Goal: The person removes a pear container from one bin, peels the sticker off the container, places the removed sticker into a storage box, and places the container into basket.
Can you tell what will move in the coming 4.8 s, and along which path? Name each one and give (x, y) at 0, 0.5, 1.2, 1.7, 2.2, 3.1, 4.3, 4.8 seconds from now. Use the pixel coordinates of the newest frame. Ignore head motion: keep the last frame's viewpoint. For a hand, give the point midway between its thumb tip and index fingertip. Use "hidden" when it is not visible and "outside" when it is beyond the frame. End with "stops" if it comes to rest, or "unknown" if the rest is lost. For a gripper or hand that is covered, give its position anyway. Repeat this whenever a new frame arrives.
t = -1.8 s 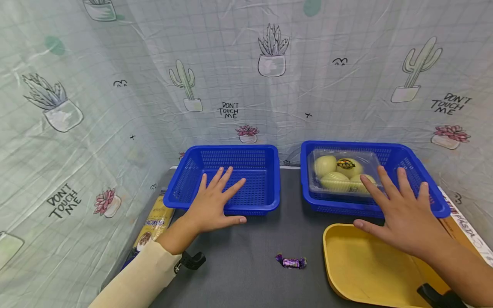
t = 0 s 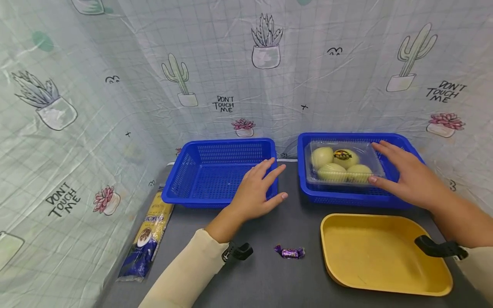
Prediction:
left hand: (284, 180) (302, 180) (324, 189) (318, 185) (310, 181) stops
right hand: (370, 163) (374, 157) (375, 148) (377, 140) (378, 140) (370, 145) (366, 149) (367, 147)

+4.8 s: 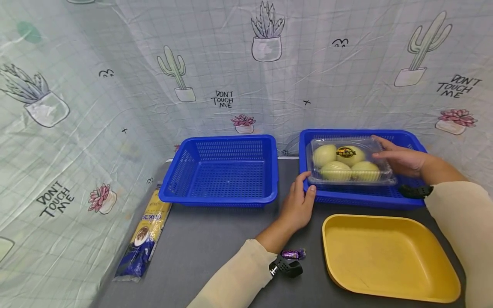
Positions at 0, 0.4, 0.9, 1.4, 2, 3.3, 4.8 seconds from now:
clear plastic pear container: (350, 161) (352, 159) (353, 158) (356, 151) (361, 147) (360, 170) (301, 227)
round black and gold sticker: (347, 151) (345, 148) (347, 150) (352, 141) (358, 136) (354, 155) (298, 209)
left hand: (311, 178) (311, 178) (311, 178) (310, 179) (311, 179) (298, 160) (249, 181)
right hand: (372, 145) (373, 141) (374, 140) (381, 132) (388, 127) (389, 144) (338, 199)

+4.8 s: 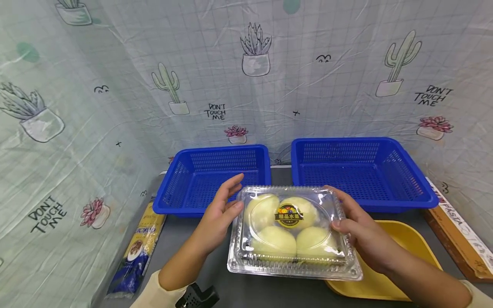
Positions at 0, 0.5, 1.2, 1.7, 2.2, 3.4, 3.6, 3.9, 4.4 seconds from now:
clear plastic pear container: (291, 231) (256, 252) (229, 267) (220, 272) (207, 271) stops
round black and gold sticker: (289, 215) (253, 237) (226, 258) (217, 264) (206, 263) stops
left hand: (242, 189) (207, 206) (183, 225) (177, 234) (176, 240) (185, 256) stops
right hand: (327, 204) (291, 221) (262, 243) (253, 249) (241, 250) (233, 248) (232, 248) (222, 258) (212, 267)

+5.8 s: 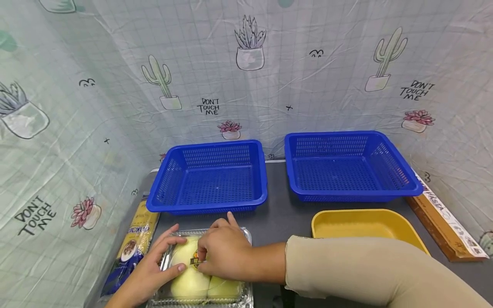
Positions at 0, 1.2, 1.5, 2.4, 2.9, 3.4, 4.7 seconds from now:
round black and gold sticker: (196, 260) (206, 262) (233, 255) (283, 246) (309, 246) (336, 244) (347, 247)
right hand: (200, 267) (213, 255) (239, 248) (286, 238) (312, 239) (334, 236) (349, 242)

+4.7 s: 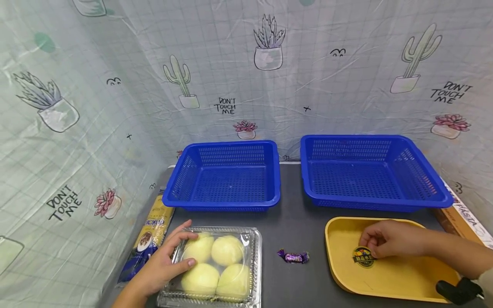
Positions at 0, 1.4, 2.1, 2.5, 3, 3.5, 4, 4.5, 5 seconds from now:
left hand: (194, 250) (175, 220) (163, 200) (162, 196) (163, 194) (170, 190) stops
right hand: (366, 252) (345, 228) (312, 224) (290, 230) (271, 241) (255, 245) (248, 243) (247, 246) (244, 248)

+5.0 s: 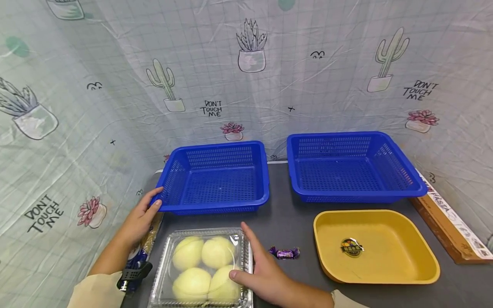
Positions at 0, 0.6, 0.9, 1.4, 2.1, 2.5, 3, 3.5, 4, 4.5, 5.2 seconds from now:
clear plastic pear container: (204, 269) (213, 277) (217, 274) (222, 259) (224, 234) (220, 207) (215, 178) (213, 164) (210, 167) (209, 171) (202, 173)
right hand: (235, 247) (242, 249) (245, 246) (256, 231) (263, 204) (259, 178) (251, 155) (244, 144) (237, 147) (233, 148) (221, 151)

